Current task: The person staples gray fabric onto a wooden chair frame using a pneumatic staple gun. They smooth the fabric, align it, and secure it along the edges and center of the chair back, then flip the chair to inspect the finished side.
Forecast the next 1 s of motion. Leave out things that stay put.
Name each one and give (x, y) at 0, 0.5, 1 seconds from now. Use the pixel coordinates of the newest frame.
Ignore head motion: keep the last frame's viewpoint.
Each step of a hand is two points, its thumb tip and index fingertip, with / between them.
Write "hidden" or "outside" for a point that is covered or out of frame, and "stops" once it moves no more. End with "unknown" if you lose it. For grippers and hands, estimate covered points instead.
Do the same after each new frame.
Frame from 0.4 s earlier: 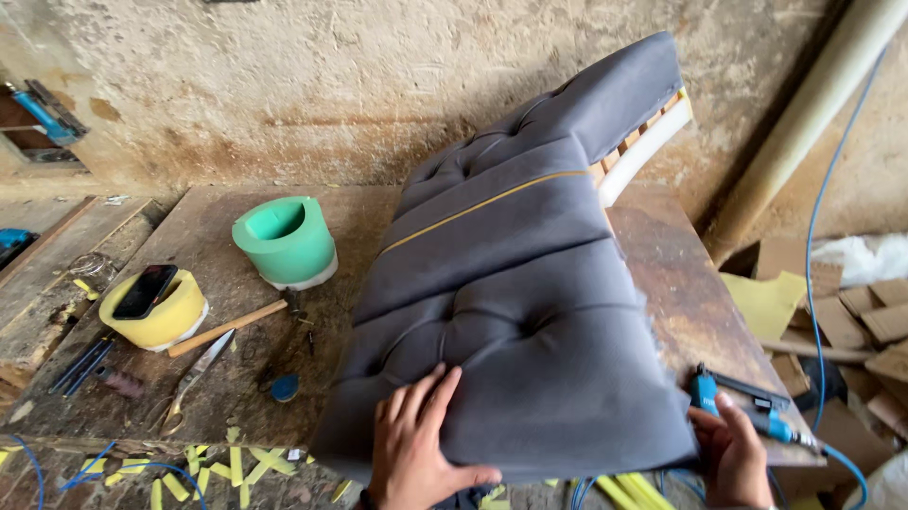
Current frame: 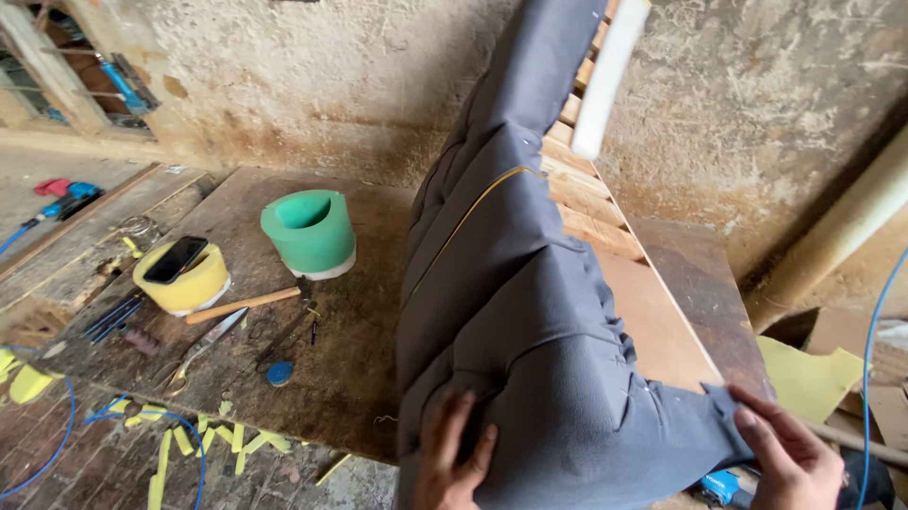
gray upholstered wooden chair back: (546, 276) (552, 282) (563, 289)
left hand: (518, 491)/(493, 426) (618, 505)/(603, 441) (473, 352)/(472, 323)
right hand: (753, 418)/(744, 398) (782, 337)/(775, 327) (792, 348)/(801, 332)

